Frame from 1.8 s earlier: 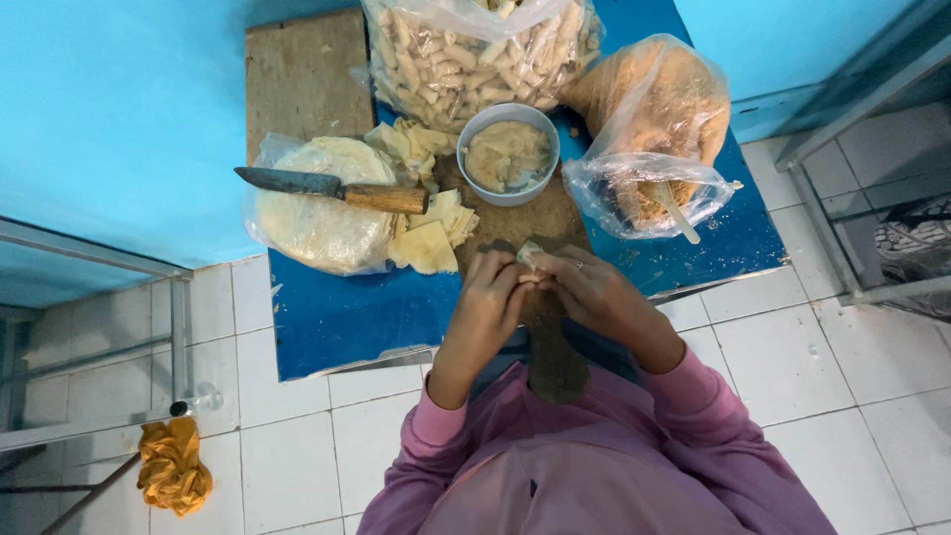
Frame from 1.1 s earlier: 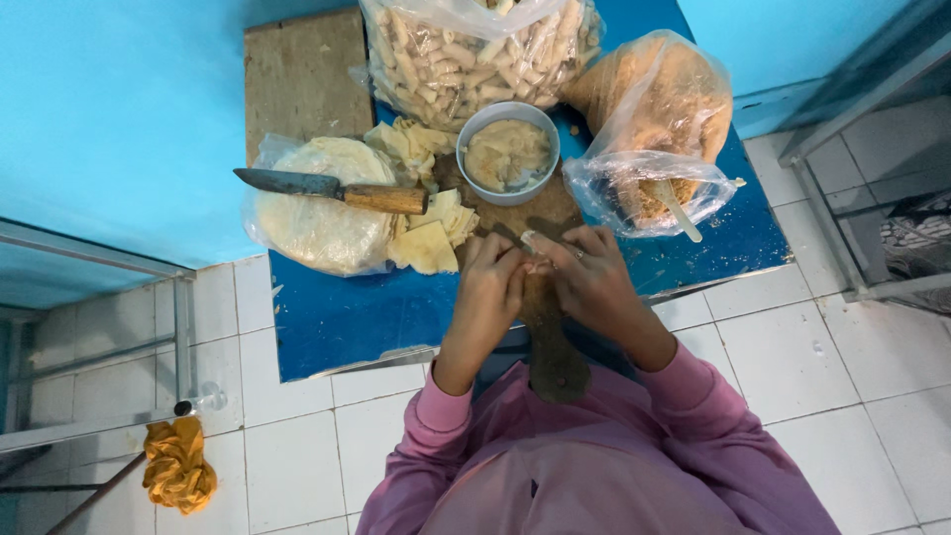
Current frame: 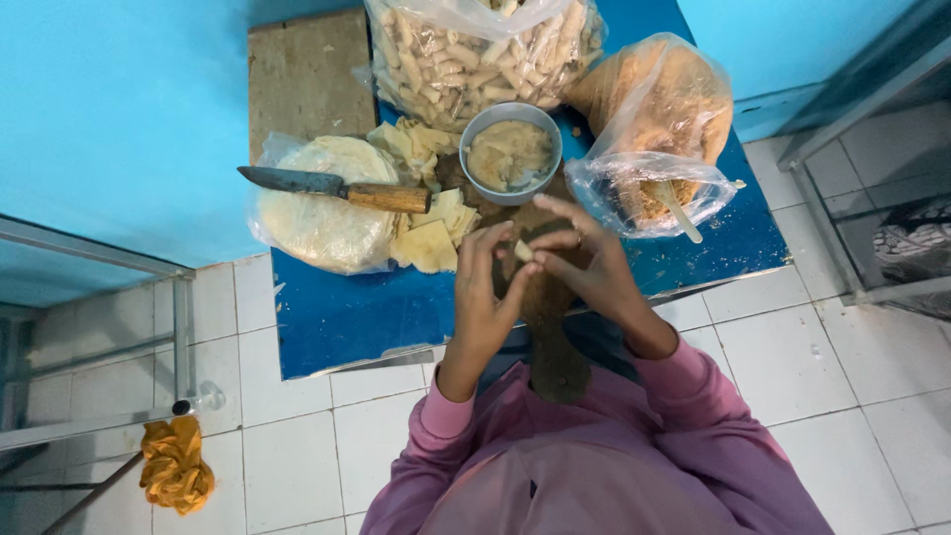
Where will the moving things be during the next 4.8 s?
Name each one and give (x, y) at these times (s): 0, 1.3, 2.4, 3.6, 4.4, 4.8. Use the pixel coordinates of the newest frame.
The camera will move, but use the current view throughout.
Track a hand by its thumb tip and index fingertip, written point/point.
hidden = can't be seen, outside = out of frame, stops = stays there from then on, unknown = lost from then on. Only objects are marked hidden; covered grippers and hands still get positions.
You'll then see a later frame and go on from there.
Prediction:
pale pastry wrapper: hidden (490, 283) (536, 266) (535, 269) (547, 258) (545, 257)
pale pastry wrapper: hidden (485, 287) (521, 284) (512, 285) (480, 277) (458, 278)
left hand: (531, 265)/(508, 223) (477, 262)/(471, 258) (514, 293)/(512, 284) (500, 281)/(488, 279) (515, 292)/(496, 261) (543, 299)/(534, 270)
right hand: (541, 258)/(541, 204) (492, 319)/(502, 256) (533, 289)/(560, 242) (537, 271)/(553, 217) (542, 194)/(539, 178) (563, 235)/(548, 207)

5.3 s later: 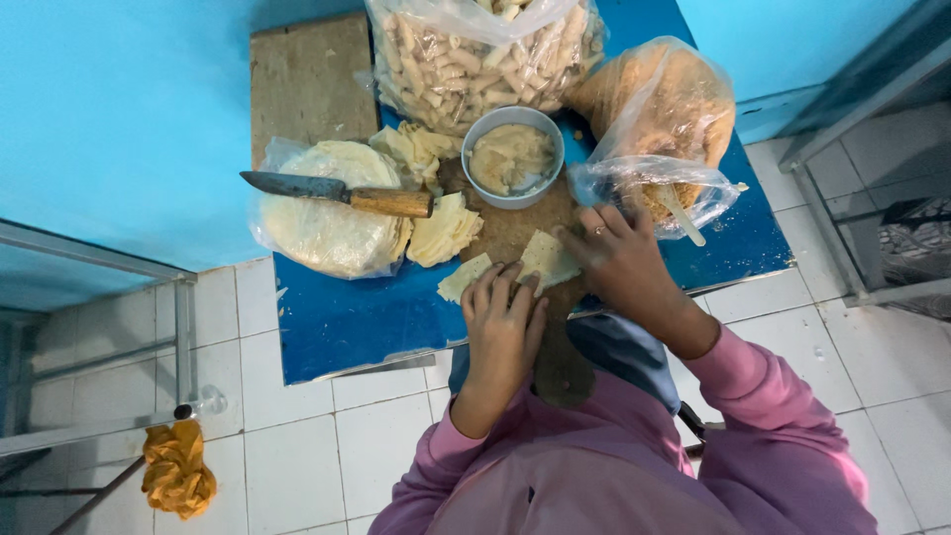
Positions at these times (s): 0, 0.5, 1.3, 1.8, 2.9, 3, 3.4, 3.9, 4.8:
pale plastic spoon: (682, 214) (682, 214) (674, 209) (690, 199) (569, 268) (570, 268) (572, 267) (680, 203) (686, 215)
pale pastry wrapper: (547, 260) (542, 263) (545, 261) (558, 262) (537, 277) (538, 278) (541, 277) (541, 274) (534, 267)
left hand: (544, 304)/(536, 276) (542, 302)/(535, 276) (524, 272)/(510, 263) (538, 252)/(540, 228) (509, 282)/(501, 258) (511, 280)/(504, 258) (519, 281)/(509, 256) (522, 284)/(515, 268) (530, 297)/(533, 282)
right hand: (582, 260)/(560, 231) (566, 259)/(537, 234) (673, 218)/(696, 193) (687, 210)/(698, 187) (605, 274)/(616, 255) (605, 274)/(618, 257) (611, 270)/(624, 252) (696, 218)/(710, 192) (547, 284)/(561, 248)

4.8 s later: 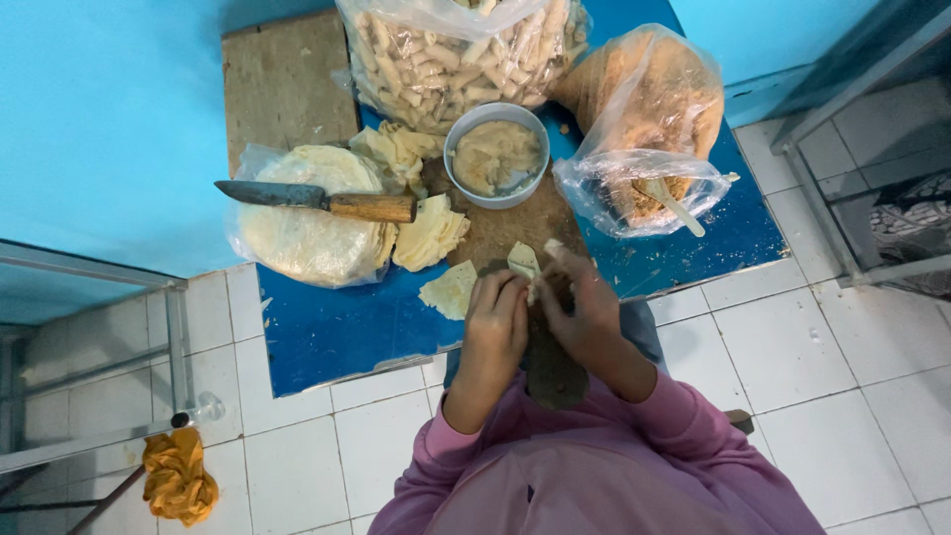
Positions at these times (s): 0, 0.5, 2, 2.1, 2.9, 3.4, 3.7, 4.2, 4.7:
pale pastry wrapper: (525, 266) (525, 265) (521, 259) (521, 257) (523, 263) (511, 251) (530, 240) hidden hidden
pale pastry wrapper: (449, 291) (449, 291) (449, 291) (449, 291) (449, 291) (449, 291) (449, 291) (464, 293) (535, 274)
left hand: (522, 296)/(525, 281) (523, 296)/(525, 283) (521, 294)/(524, 275) (519, 291)/(522, 272) (511, 270)/(517, 260) (500, 256)/(500, 238) (461, 274)/(459, 249) (447, 291)/(445, 284) (520, 261)/(512, 248)
right hand: (539, 282)/(552, 246) (547, 308)/(559, 257) (543, 285)/(534, 252) (541, 283)/(530, 244) (533, 280)/(522, 243) (532, 264)/(514, 228) (530, 253)/(520, 198) (571, 94)/outside (604, 213)/(572, 198)

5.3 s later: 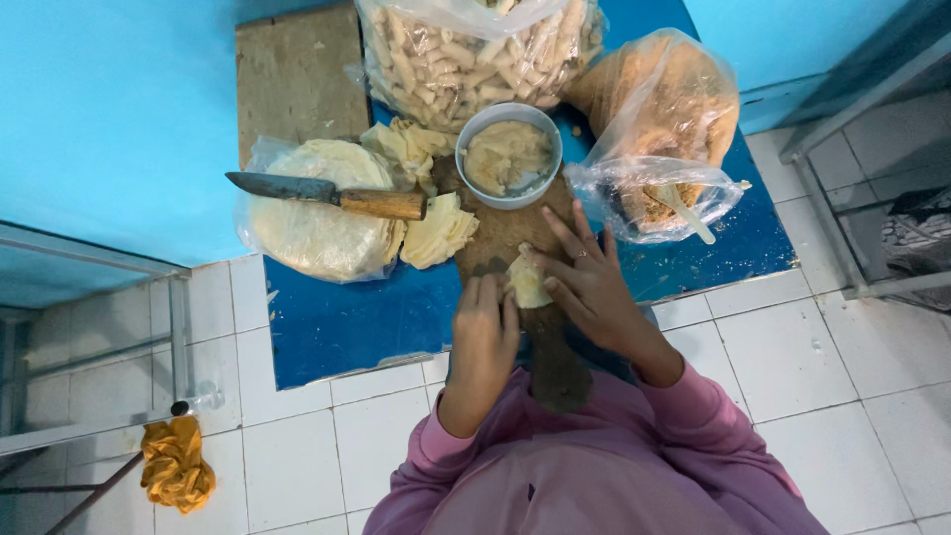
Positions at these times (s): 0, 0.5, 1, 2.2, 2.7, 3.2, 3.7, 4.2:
pale plastic spoon: (688, 215) (688, 215) (688, 215) (699, 216) (562, 269) (700, 281) (652, 217) (652, 217)
left hand: (509, 292)/(506, 284) (510, 296)/(506, 290) (506, 289)/(507, 269) (501, 293)/(494, 269) (505, 285)/(503, 267) (516, 284)/(517, 272) (523, 288)/(524, 274) (524, 294)/(526, 278)
right hand: (545, 280)/(528, 261) (543, 285)/(531, 254) (660, 231)/(679, 216) (726, 214)/(742, 211) (599, 283)/(613, 275) (672, 266)/(696, 275) (568, 291)/(577, 253) (545, 287)/(566, 240)

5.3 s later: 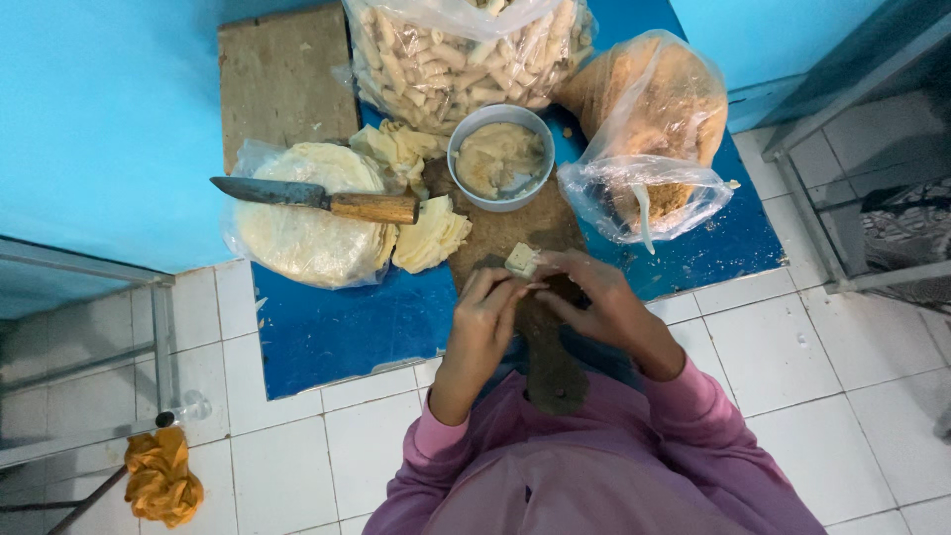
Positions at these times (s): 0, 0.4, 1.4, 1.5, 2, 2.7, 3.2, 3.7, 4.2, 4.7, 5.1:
pale pastry wrapper: (523, 263) (523, 261) (522, 261) (522, 263) (518, 262) (514, 239) (519, 278) hidden hidden hidden hidden
pale pastry wrapper: hidden hidden hidden hidden hidden hidden hidden hidden hidden (440, 221) (536, 273)
pale pastry wrapper: hidden hidden hidden hidden hidden hidden hidden hidden hidden (445, 218) (543, 268)
left hand: (518, 295)/(522, 283) (514, 282)/(517, 275) (514, 278)/(518, 271) (511, 278)/(515, 271) (510, 270)/(509, 260) (496, 248)/(497, 227) (523, 287)/(497, 243) (434, 241)/(421, 227) (431, 239)/(421, 230) (426, 244)/(425, 240) (540, 312)/(533, 294)
right hand: (542, 298)/(543, 261) (537, 277)/(532, 240) (535, 273)/(526, 241) (536, 273)/(523, 240) (535, 276)/(521, 242) (529, 245)/(519, 212) (525, 284)/(511, 218) (564, 110)/(569, 7) (530, 200)/(524, 180) (554, 230)/(557, 194) (572, 281)/(567, 244)

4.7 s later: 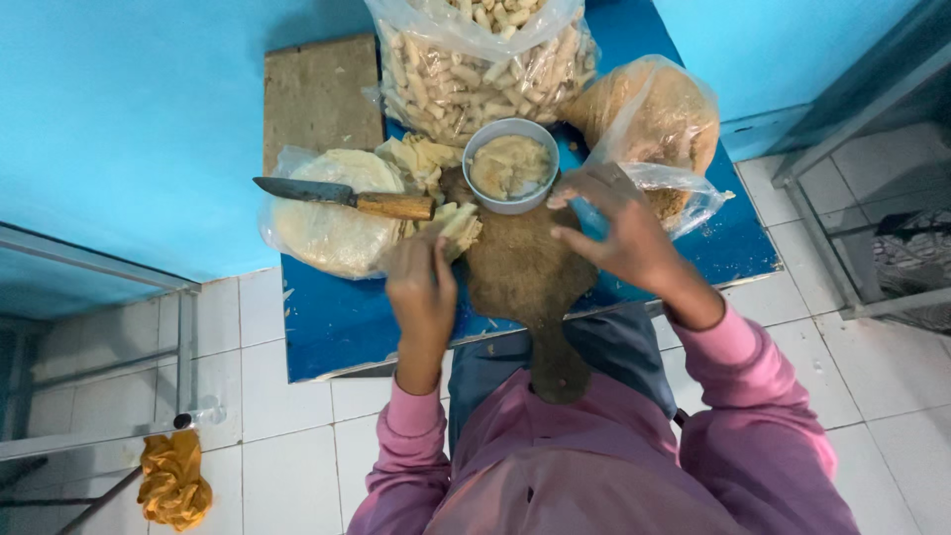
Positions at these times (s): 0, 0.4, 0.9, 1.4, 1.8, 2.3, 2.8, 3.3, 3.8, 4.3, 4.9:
pale pastry wrapper: (453, 224) (543, 275) (525, 281) (529, 280) (531, 285) (530, 281) (443, 297) stops
pale pastry wrapper: (458, 221) (549, 271) (533, 273) (535, 265) (541, 263) (554, 263) (549, 258) (538, 273) stops
left hand: (440, 245)/(439, 242) (545, 312)/(539, 295) (533, 305)/(516, 258) (527, 294)/(505, 251) (525, 291)/(503, 250) (514, 291)/(490, 252) (405, 300)/(388, 278) (528, 291)/(515, 265) (527, 292)/(515, 267) stops
right hand: (559, 233)/(561, 200) (576, 284)/(571, 249) (549, 303)/(536, 266) (539, 294)/(548, 253) (546, 286)/(554, 244) (565, 261)/(590, 221) (549, 275)/(564, 252) (557, 270)/(549, 237) (553, 272)/(553, 244) (551, 267)/(548, 241) (540, 237)/(543, 216)

